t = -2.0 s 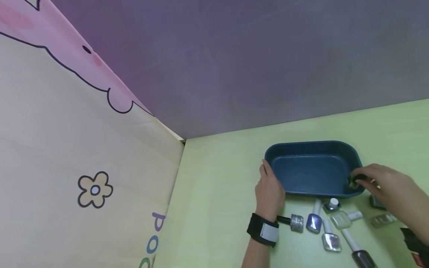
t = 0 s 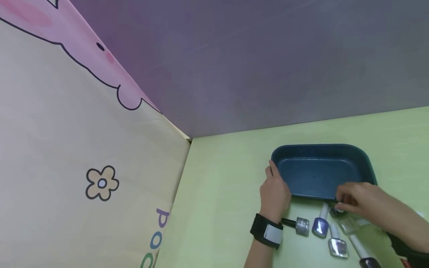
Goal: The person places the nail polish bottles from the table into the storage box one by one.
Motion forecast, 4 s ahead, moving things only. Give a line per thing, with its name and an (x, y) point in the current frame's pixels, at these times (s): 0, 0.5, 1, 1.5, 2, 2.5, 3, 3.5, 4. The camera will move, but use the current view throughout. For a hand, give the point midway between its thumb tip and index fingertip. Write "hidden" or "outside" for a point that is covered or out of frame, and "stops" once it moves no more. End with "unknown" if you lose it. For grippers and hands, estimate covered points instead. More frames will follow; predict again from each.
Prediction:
dark blue nail polish bottle with white cap: (338, 211) (337, 214) (337, 213) (336, 214) (337, 207) (346, 193) (349, 187) (347, 190) (346, 191)
right hand: (337, 208) (337, 211) (339, 215) (339, 214) (338, 204) (344, 189) (346, 182) (348, 188) (347, 190)

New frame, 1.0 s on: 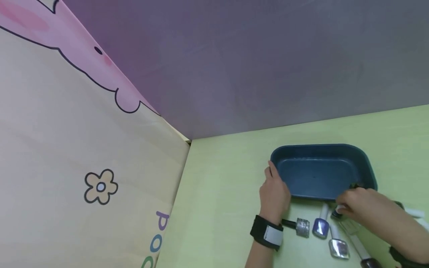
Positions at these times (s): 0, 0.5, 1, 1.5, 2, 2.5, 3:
dark blue nail polish bottle with white cap: (338, 212) (337, 213) (338, 206) (346, 192) (349, 186) (347, 188) (347, 189)
right hand: (340, 214) (340, 213) (339, 203) (344, 188) (346, 180) (348, 187) (348, 189)

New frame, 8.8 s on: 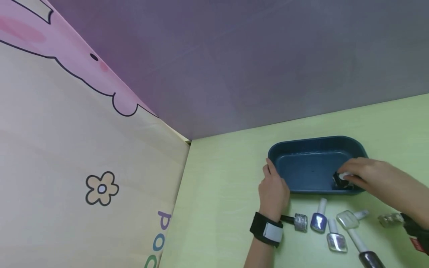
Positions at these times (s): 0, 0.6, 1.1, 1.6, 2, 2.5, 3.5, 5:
right hand: (342, 180) (337, 181) (337, 182) (339, 181) (336, 188) (329, 201) (322, 216) (314, 215)

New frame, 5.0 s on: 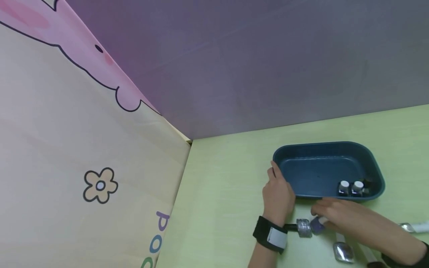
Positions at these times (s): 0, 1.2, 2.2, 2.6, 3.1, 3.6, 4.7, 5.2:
purple nail polish bottle with white cap: (318, 224) (319, 207) (322, 198) (325, 192) (326, 190) (330, 192) (338, 208) (338, 205)
right hand: (319, 224) (319, 211) (326, 201) (330, 196) (329, 193) (329, 195) (339, 209) (320, 216)

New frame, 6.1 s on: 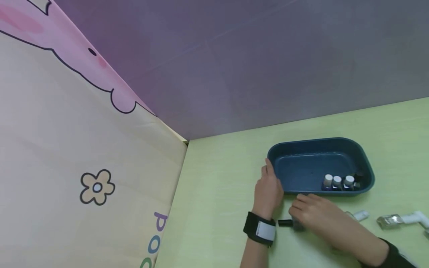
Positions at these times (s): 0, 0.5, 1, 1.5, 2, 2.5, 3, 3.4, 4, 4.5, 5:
silver glitter nail polish bottle with black cap: (294, 223) (284, 223) (283, 223) (285, 227) (290, 232) (289, 226) (290, 217) (292, 209) (298, 200) (307, 194) (311, 188)
right hand: (299, 217) (292, 222) (293, 226) (291, 225) (295, 229) (295, 227) (293, 217) (297, 210) (302, 201) (304, 197) (309, 192)

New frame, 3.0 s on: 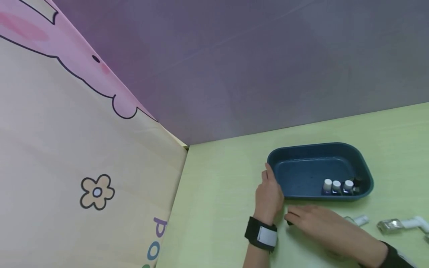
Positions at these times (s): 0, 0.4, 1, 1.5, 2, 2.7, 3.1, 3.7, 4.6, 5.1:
silver glitter nail polish bottle with black cap: (290, 222) (292, 213) (298, 205) (306, 198) (311, 192) (315, 185) (316, 185) (315, 189) stops
right hand: (293, 221) (297, 214) (302, 205) (303, 201) (308, 196) (312, 188) (313, 189) (311, 188) (316, 199) (321, 221)

